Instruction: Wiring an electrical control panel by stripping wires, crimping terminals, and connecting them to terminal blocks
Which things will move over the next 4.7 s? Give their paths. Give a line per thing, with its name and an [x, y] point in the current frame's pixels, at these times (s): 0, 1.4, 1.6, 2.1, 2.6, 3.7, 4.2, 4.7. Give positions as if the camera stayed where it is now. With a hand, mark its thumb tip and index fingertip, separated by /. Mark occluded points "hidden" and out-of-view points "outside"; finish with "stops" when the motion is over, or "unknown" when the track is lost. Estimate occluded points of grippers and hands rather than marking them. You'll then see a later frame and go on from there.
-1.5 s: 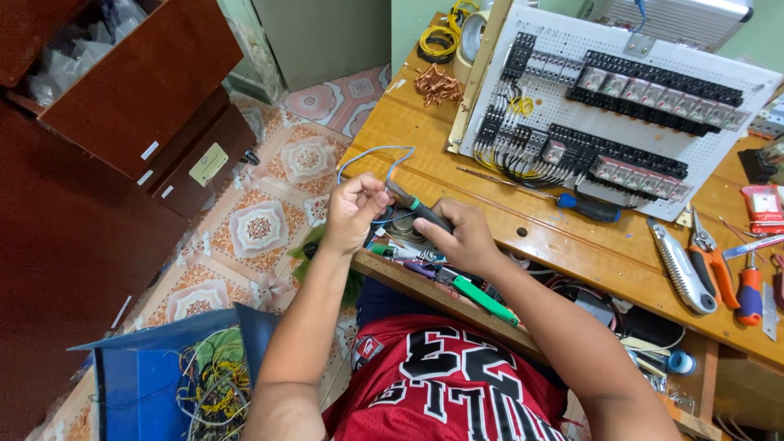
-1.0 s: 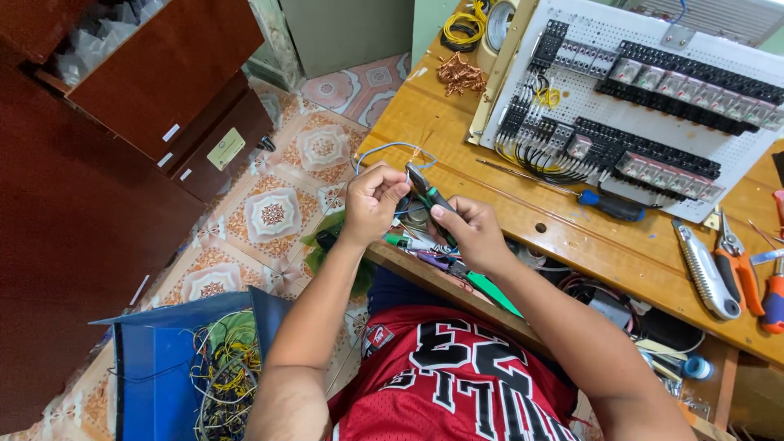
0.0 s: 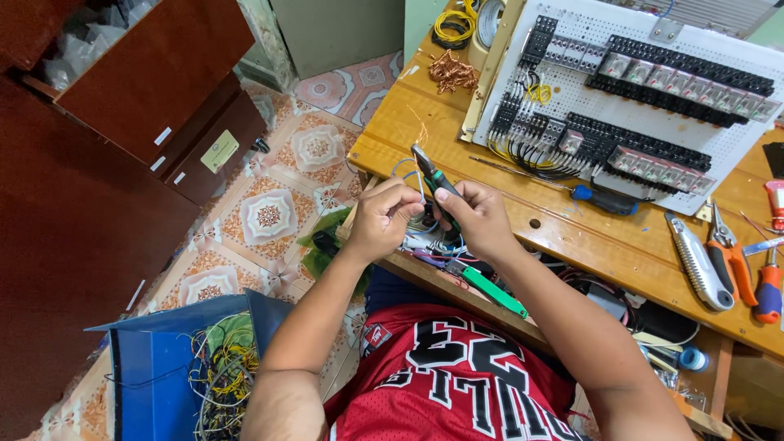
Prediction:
green and black pliers: [437, 180] [506, 167] [505, 177] [507, 171] [563, 194] [590, 211] [633, 217] [633, 217]
blue insulated copper wire: [416, 180] [437, 166] [417, 180] [416, 167] [369, 205] [487, 203] [470, 215] [458, 210]
left hand: [427, 201]/[422, 208] [403, 190]/[403, 176] [418, 177]/[401, 132] [384, 149]/[395, 136] [364, 157]/[381, 143] [481, 243]/[477, 210] [471, 220]/[462, 201] [474, 209]/[469, 197]
right hand: [434, 191]/[445, 211] [463, 187]/[481, 200] [456, 198]/[474, 207] [468, 197]/[488, 206] [555, 217]/[584, 217] [572, 205]/[554, 204] [473, 215]/[468, 217] [464, 218]/[474, 229]

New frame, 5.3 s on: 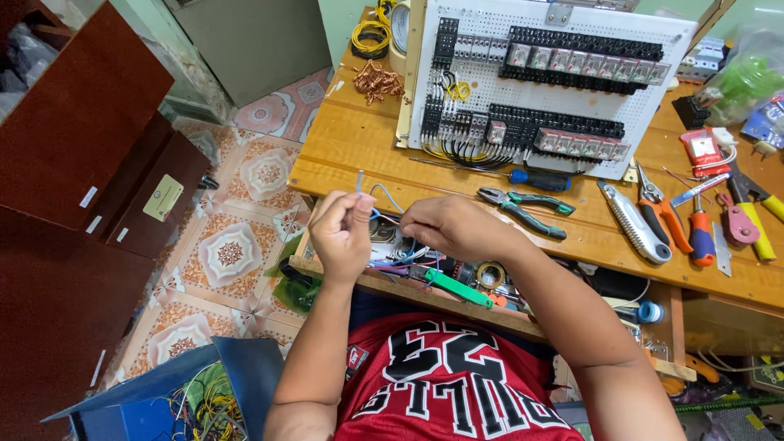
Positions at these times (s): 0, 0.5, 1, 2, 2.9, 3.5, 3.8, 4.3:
blue insulated copper wire: [377, 214] [370, 234] [369, 232] [373, 222] [324, 134] [388, 158] [353, 194] [368, 217]
left hand: [364, 195]/[375, 198] [328, 191]/[341, 197] [336, 195]/[344, 202] [360, 203]/[371, 211] [220, 184]/[218, 186] [173, 219]/[165, 206] [283, 185]/[284, 175] [354, 202]/[361, 199]
right hand: [404, 230]/[411, 236] [412, 224]/[419, 229] [433, 212]/[431, 206] [393, 227]/[398, 228] [649, 14]/[633, 30] [505, 77]/[508, 87] [397, 142]/[403, 142] [383, 185]/[384, 190]

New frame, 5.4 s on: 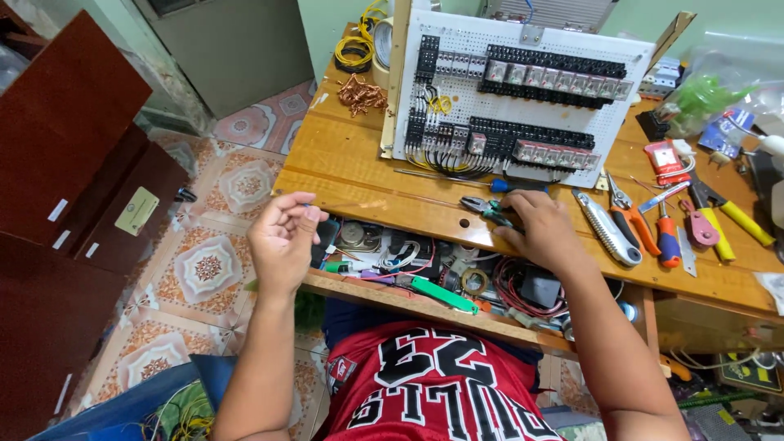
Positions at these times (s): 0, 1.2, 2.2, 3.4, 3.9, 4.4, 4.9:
green and black pliers: [492, 212] [380, 206] [386, 205] [397, 202] [394, 206] [396, 199] [390, 184]
blue insulated copper wire: [298, 218] [308, 206] [329, 195] [348, 193] [347, 200] [369, 213] [396, 233]
left hand: [315, 205]/[311, 194] [299, 192]/[304, 191] [363, 206]/[357, 198] [367, 199]/[371, 206] [371, 208]/[375, 215] [392, 234]/[392, 241] [415, 270]/[410, 275]
right hand: [499, 232]/[505, 206] [387, 223]/[396, 216] [390, 219]/[402, 217] [399, 216]/[409, 212] [395, 216]/[407, 219] [398, 210]/[411, 215] [393, 194]/[408, 202]

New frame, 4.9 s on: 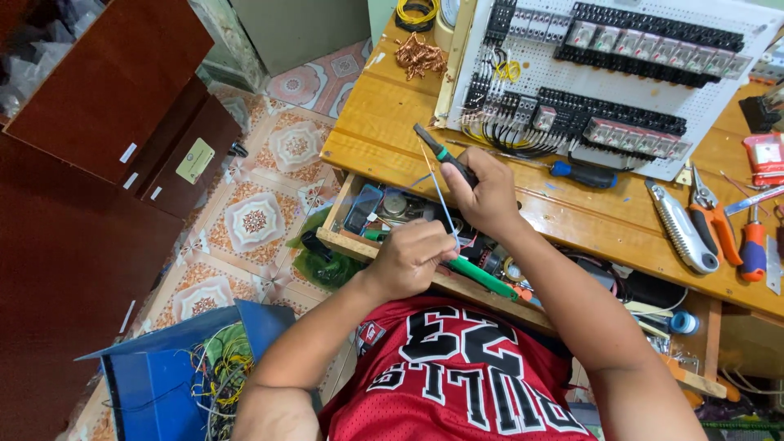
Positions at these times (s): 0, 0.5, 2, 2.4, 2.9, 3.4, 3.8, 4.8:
green and black pliers: [443, 156] [414, 123] [589, 136] [589, 195] [576, 206] [595, 203] [679, 220] [679, 220]
blue insulated copper wire: [443, 208] [442, 229] [433, 178] [389, 155] [420, 157] [432, 186] [424, 199] [441, 213]
left hand: [461, 249]/[455, 254] [468, 299]/[458, 303] [436, 165]/[444, 166] [387, 137]/[394, 148] [419, 151]/[425, 154] [439, 183]/[431, 195] [469, 203]/[461, 213] [496, 229]/[490, 229]
right hand: [445, 166]/[459, 177] [423, 133]/[440, 151] [507, 162]/[521, 169] [558, 207]/[579, 211] [559, 217]/[588, 219] [557, 205]/[573, 200] [472, 215]/[472, 193] [497, 204]/[497, 208]

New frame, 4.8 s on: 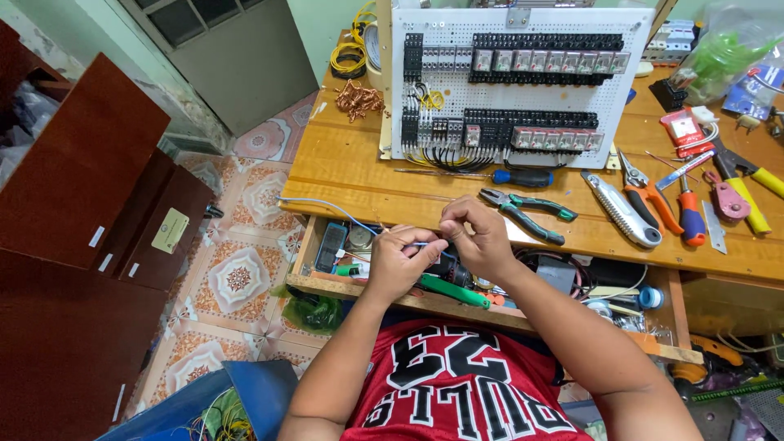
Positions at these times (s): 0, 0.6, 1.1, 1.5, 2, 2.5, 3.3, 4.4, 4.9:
blue insulated copper wire: [392, 239] [401, 242] [396, 247] [382, 243] [371, 242] [392, 256] [395, 253] [362, 243] [357, 226]
left hand: [445, 243]/[440, 245] [444, 248]/[442, 244] [432, 246]/[432, 256] [406, 238]/[409, 252] [405, 235]/[411, 246] [439, 264]/[434, 280] [441, 262]/[438, 278] [373, 259]/[405, 269] [358, 226]/[373, 252]
right hand: [441, 221]/[442, 225] [470, 197]/[469, 205] [483, 187]/[481, 194] [530, 152]/[528, 160] [452, 265]/[448, 263] [436, 244]/[424, 242] [498, 178]/[485, 201] [469, 165]/[465, 207] [467, 188]/[481, 229]

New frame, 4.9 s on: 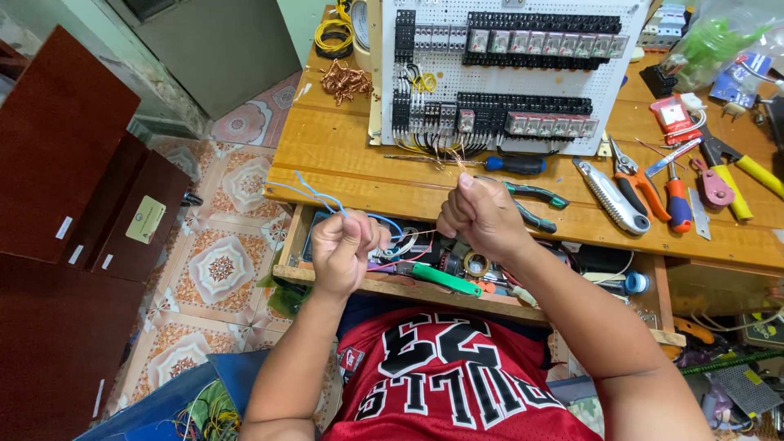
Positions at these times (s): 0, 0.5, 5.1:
blue insulated copper wire: [349, 216] [322, 227] [434, 176]
left hand: [351, 217]/[366, 243] [257, 204]/[282, 228] [450, 140]/[459, 132]
right hand: [463, 176]/[477, 218] [551, 131]/[554, 180] unknown

